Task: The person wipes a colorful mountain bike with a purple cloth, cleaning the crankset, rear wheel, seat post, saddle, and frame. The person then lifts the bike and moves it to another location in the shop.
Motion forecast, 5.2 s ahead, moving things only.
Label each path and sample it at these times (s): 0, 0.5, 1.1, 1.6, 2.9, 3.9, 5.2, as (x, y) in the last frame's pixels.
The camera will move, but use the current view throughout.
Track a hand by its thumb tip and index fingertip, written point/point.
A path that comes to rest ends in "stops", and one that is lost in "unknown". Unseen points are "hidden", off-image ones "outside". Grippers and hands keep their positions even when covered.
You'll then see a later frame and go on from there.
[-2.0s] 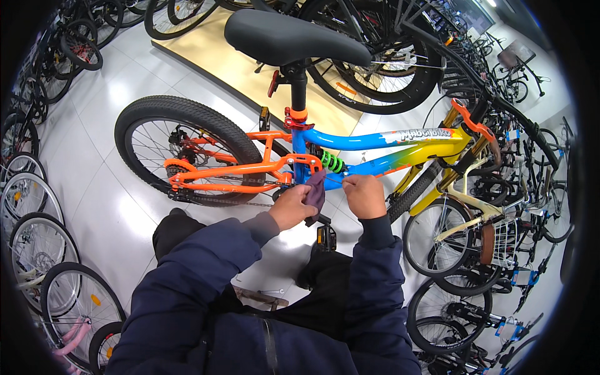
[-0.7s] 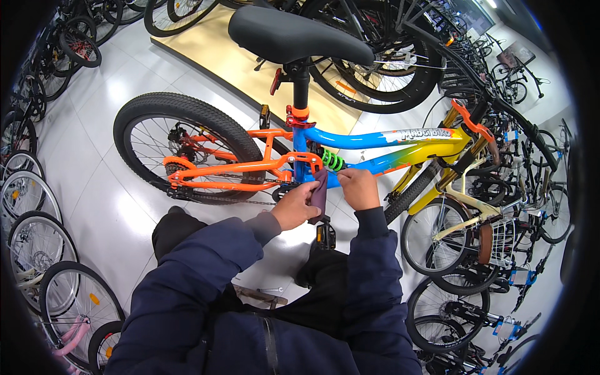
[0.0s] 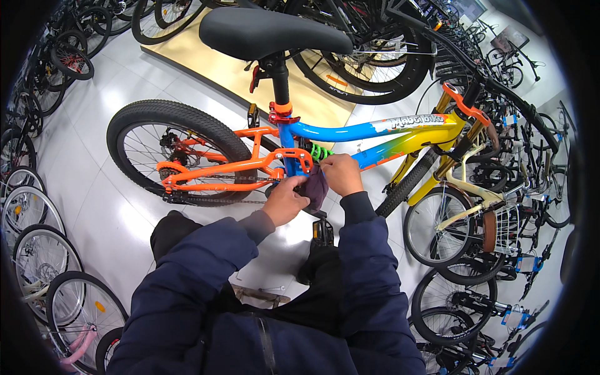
purple cloth: (314, 187) (318, 183) (327, 212) (314, 191) (309, 194) (276, 173) (416, 154)
yellow-handled screwdriver: hidden hidden hidden hidden hidden (270, 195) (208, 169)
left hand: (307, 203)/(305, 181) (322, 205)/(327, 184) (329, 211)/(338, 198) (318, 203)/(322, 192) (299, 183)/(301, 174) (262, 151)/(276, 155) (219, 133)/(222, 134)
right hand: (325, 165)/(324, 165) (329, 166)/(326, 168) (344, 177)/(342, 178) (341, 173)/(340, 174) (319, 179)/(322, 183) (284, 174)/(270, 184) (414, 152)/(415, 153)

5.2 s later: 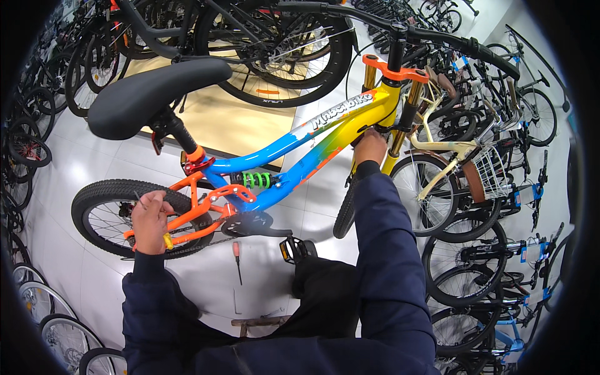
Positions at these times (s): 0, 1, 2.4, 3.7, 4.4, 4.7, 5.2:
purple cloth: (366, 137) (431, 177) (270, 219) (273, 225) (303, 225) (277, 229) (303, 235)
yellow-handled screwdriver: (159, 231) (170, 230) (101, 241) (108, 233) (115, 230) stops
left hand: (157, 195)/(161, 194) (167, 193)/(172, 193) (90, 211)/(93, 211) (99, 201)/(103, 203) (107, 196)/(111, 199) stops
right hand: (363, 136)/(365, 137) (418, 167)/(420, 165) (279, 224)/(283, 221) (285, 220)/(289, 219) (296, 228)/(301, 226) (282, 228)/(286, 225) (310, 233)/(316, 227)

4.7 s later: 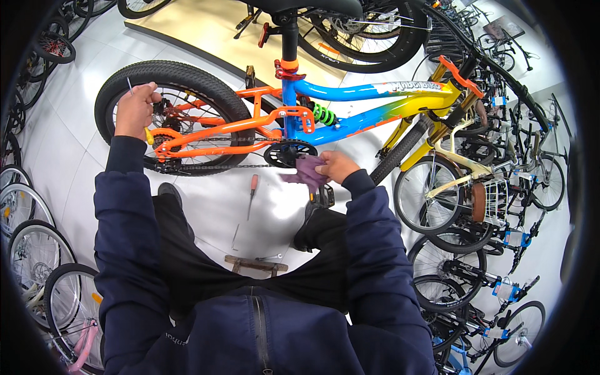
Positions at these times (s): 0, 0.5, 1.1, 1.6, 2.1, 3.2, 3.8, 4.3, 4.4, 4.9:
colorful mountain bike: (317, 112) (317, 112) (317, 112) (317, 112) (317, 112) (378, 71) (377, 137) (421, 182) (423, 190) (463, 253)
purple cloth: (308, 172) (325, 188) (285, 128) (227, 119) (204, 118) (164, 80) (146, 120) (213, 117) (232, 120) (364, 133)
yellow-handled screwdriver: (143, 122) (144, 122) (150, 124) (171, 137) (194, 151) hidden (119, 144) hidden hidden hidden
left hand: (152, 83)/(154, 87) (153, 83)/(155, 87) (158, 84)/(161, 93) (227, 138)/(225, 116) (203, 107)/(212, 98) (161, 44)/(183, 48) (156, 83)/(184, 95) (252, 83)/(255, 109) (270, 90)/(271, 117) (394, 132)/(377, 145)
right hand: (315, 172)/(318, 170) (332, 187)/(338, 184) (301, 129)/(300, 125) (231, 118)/(226, 116) (395, 85)/(400, 75) (504, 152)/(519, 154) (458, 250)/(452, 260) (442, 268)/(435, 280) (439, 270)/(432, 281) (428, 363)/(426, 368)

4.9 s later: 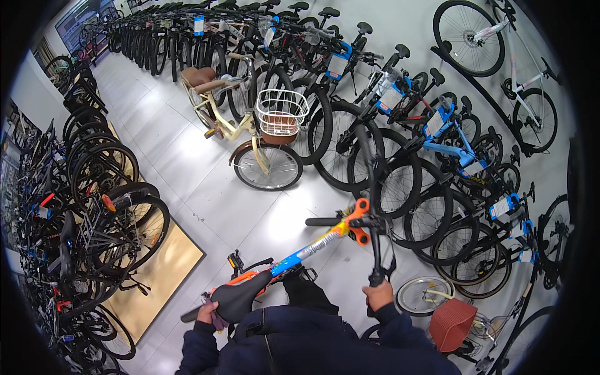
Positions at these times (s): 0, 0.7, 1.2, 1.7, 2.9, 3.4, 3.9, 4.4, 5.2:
colorful mountain bike: (286, 265) (332, 247) (345, 232) (337, 222) (304, 229) (189, 299) hidden hidden hidden
purple cloth: (218, 319) (265, 227) (222, 257) (211, 293) (208, 321) (159, 360) outside outside outside
yellow-handled screwdriver: hidden hidden hidden hidden hidden (179, 361) (142, 342) outside outside
left hand: (216, 304)/(222, 296) (274, 225)/(272, 224) (226, 255)/(225, 258) (210, 289)/(211, 291) (198, 319)/(203, 317) (155, 362)/(154, 356) outside outside outside
right hand: (364, 288)/(368, 288) (397, 319)/(400, 321) (428, 278)/(431, 278) (406, 213)/(413, 217) (306, 198)/(312, 189) (185, 364)/(190, 360) (147, 350)/(152, 346) outside outside

